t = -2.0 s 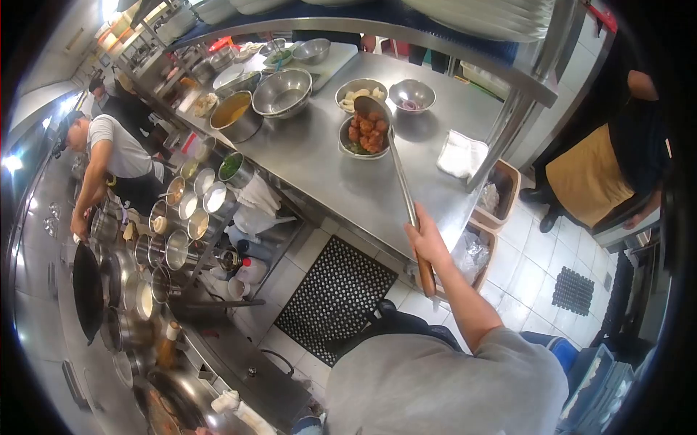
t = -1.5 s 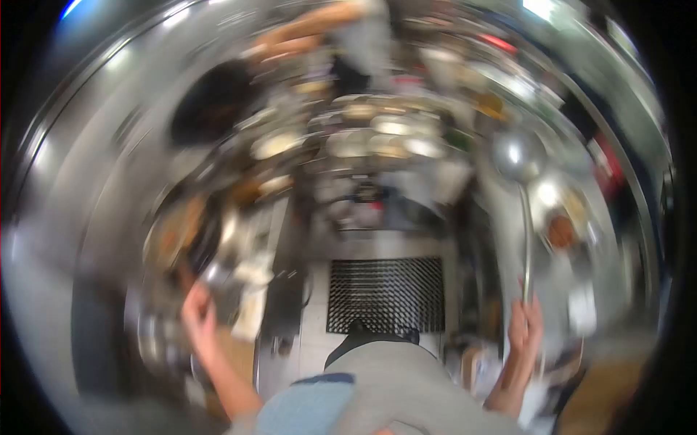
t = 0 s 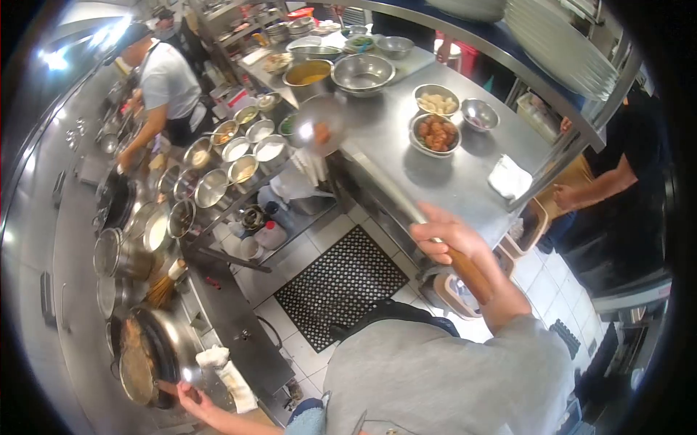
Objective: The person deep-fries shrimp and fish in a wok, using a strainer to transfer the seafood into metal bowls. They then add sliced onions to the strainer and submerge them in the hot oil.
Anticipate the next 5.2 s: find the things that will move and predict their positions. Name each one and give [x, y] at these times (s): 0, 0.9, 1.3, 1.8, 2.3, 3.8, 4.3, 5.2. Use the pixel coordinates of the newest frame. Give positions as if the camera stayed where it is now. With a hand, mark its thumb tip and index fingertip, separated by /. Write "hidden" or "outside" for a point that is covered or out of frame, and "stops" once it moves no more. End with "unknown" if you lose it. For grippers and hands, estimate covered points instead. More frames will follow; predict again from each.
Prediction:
long steel ladle with wooden handle: [376, 179] [206, 228] [117, 297] [117, 317] [114, 305] [119, 338] [117, 336] [115, 331]
mesh strainer with wooden handle: [144, 381] [114, 403] [145, 416] [117, 388] [122, 365] [118, 378] [121, 379] [119, 368]
left hand: [177, 384]/[179, 384] [156, 406]/[156, 406] [169, 415]/[173, 415] [157, 393]/[156, 396] [151, 379]/[153, 376] [136, 372]/[138, 369] [147, 372]/[147, 371] [138, 363]/[140, 363]
right hand: [419, 229]/[404, 212] [259, 237]/[245, 237] [144, 293]/[139, 288] [131, 300]/[122, 304] [128, 300]/[123, 299] [134, 332]/[130, 334] [133, 327]/[127, 328] [126, 331]/[125, 329]

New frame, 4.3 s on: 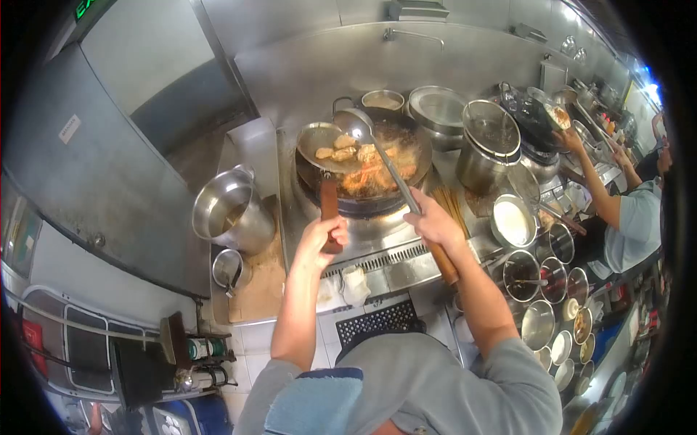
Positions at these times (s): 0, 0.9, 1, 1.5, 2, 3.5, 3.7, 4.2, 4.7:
long steel ladle with wooden handle: [394, 174] [399, 157] [398, 156] [400, 166] [398, 171] [408, 181] [434, 182] [436, 170] [424, 176]
mesh strainer with wooden handle: [326, 160] [343, 158] [345, 158] [330, 154] [323, 165] [328, 157] [307, 145] [352, 135] [344, 138]
left hand: [339, 217]/[341, 217] [353, 200]/[353, 202] [354, 199]/[353, 199] [345, 206]/[345, 206] [334, 214]/[335, 212] [334, 239]/[327, 231] [307, 226]/[303, 218] [329, 204]/[330, 197] [329, 223]/[326, 213]
right hand: [408, 218]/[406, 193] [401, 180]/[404, 177] [404, 185]/[405, 181] [422, 203]/[416, 180] [428, 212]/[415, 184] [442, 221]/[427, 191] [462, 232]/[456, 198] [455, 218]/[455, 184] [455, 218]/[445, 185]

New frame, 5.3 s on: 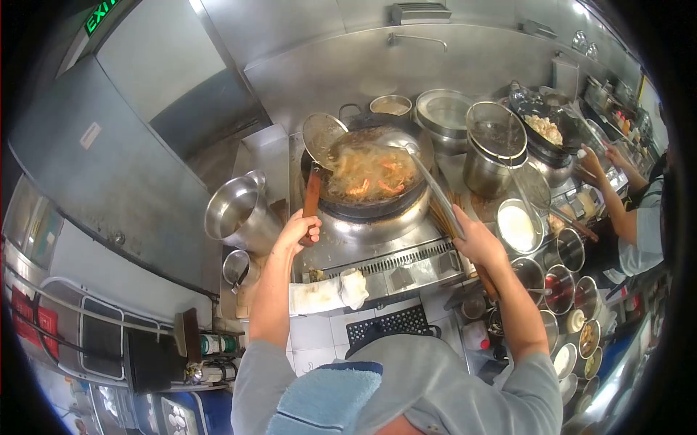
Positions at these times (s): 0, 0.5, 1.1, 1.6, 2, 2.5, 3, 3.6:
long steel ladle with wooden handle: [433, 187] [419, 174] [426, 183] [431, 176] [431, 185] [434, 203] [450, 231] [488, 258]
mesh strainer with wooden handle: [321, 152] [331, 142] [292, 149] [307, 153] [275, 128] [287, 115] [350, 144] [368, 176]
left hand: [318, 219]/[314, 214] [324, 200]/[325, 197] [289, 189]/[293, 187] [301, 229]/[297, 219] [281, 193]/[277, 186] [270, 185]/[267, 175] [318, 213]/[311, 193] [311, 246]/[318, 219]
right hand: [458, 241]/[458, 204] [440, 221]/[439, 186] [443, 235]/[448, 201] [447, 228]/[450, 195] [446, 234]/[451, 200] [466, 266]/[464, 224] [485, 276]/[475, 241] [495, 319]/[505, 282]

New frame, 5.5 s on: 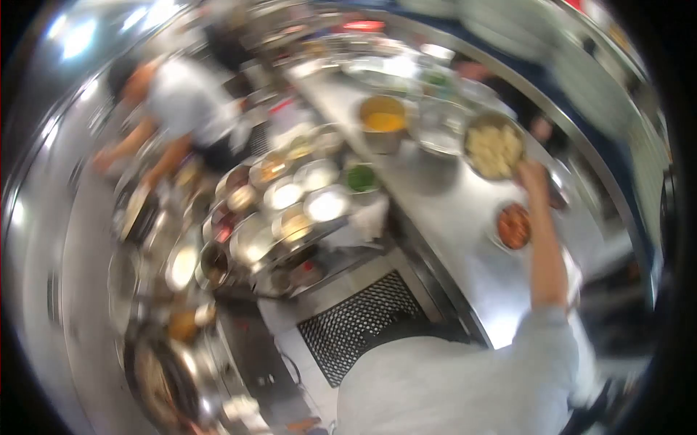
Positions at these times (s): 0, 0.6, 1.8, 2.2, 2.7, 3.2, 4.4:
long steel ladle with wooden handle: hidden [279, 425] [279, 425] [279, 425] [279, 425] [279, 425] [246, 407]
mesh strainer with wooden handle: [169, 397] [152, 412] [150, 413] [157, 407] [166, 394] [168, 402] [145, 412]
steel bowl for pale food chunks: [493, 147] [130, 356] [108, 365] [280, 294] [444, 196] [458, 193] [458, 193]
left hand: [203, 417]/[184, 408] [205, 434]/[186, 427] [196, 429]/[181, 426] [199, 424]/[185, 418] [213, 409]/[197, 407] [213, 414]/[198, 412] outside
right hand: [510, 163]/[509, 167] [129, 328]/[131, 326] [110, 341]/[114, 341] [305, 277]/[301, 278] [447, 220]/[442, 221] [316, 393]/[307, 379] [287, 396]/[281, 390]

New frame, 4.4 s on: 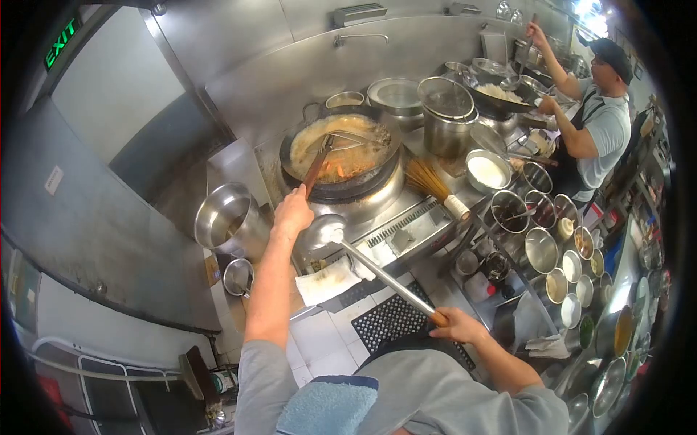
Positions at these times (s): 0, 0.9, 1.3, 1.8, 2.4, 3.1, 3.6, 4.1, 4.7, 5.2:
long steel ladle with wooden handle: [376, 272] [373, 148] [360, 133] [390, 130] [397, 132] [377, 134] [437, 171] [409, 156] [397, 154] [404, 156]
mesh strainer with wooden handle: [331, 146] [346, 148] [335, 150] [333, 148] [338, 151] [340, 149] [335, 142] [322, 135] [325, 132] [330, 132]
left hand: [304, 208]/[301, 186] [350, 232]/[344, 207] [338, 231]/[334, 208] [337, 227]/[330, 206] [348, 229]/[339, 208] [348, 232]/[336, 213] [319, 214]/[310, 197] [300, 186]/[292, 178] [290, 185]/[288, 179] [292, 184]/[289, 178]
right hand: [431, 333]/[433, 322] [418, 168]/[403, 156] [395, 162]/[387, 148] [403, 157]/[404, 149] [418, 166]/[415, 148] [397, 162]/[394, 151] [493, 207]/[478, 181] [447, 188]/[436, 170] [430, 172]/[420, 166] [448, 182]/[436, 163]

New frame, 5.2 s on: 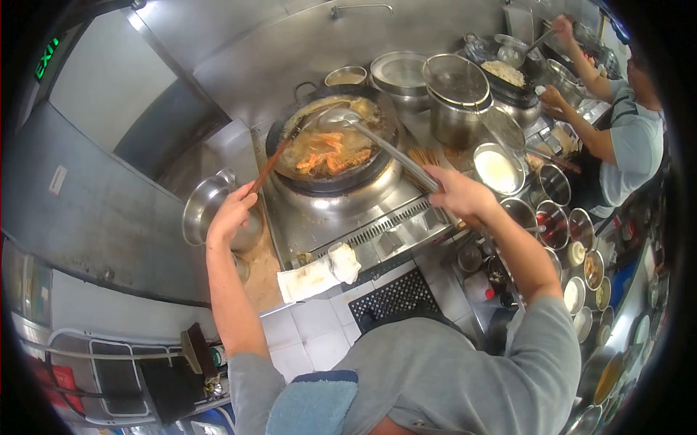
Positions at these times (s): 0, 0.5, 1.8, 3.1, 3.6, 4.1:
long steel ladle with wooden handle: [394, 152] [389, 153] [389, 165] [414, 140] [380, 121] [383, 137]
mesh strainer with wooden handle: [300, 130] [292, 128] [304, 128] [312, 137] [306, 140] [313, 141]
left hand: [255, 195]/[257, 184] [254, 193]/[255, 182] [270, 201]/[268, 190] [301, 228]/[295, 210] [309, 227]/[304, 210] [318, 234]/[314, 214]
right hand: [435, 198]/[424, 170] [424, 203]/[420, 171] [430, 211]/[423, 179] [446, 189]/[437, 165] [400, 168]/[402, 142] [401, 183]/[404, 160]

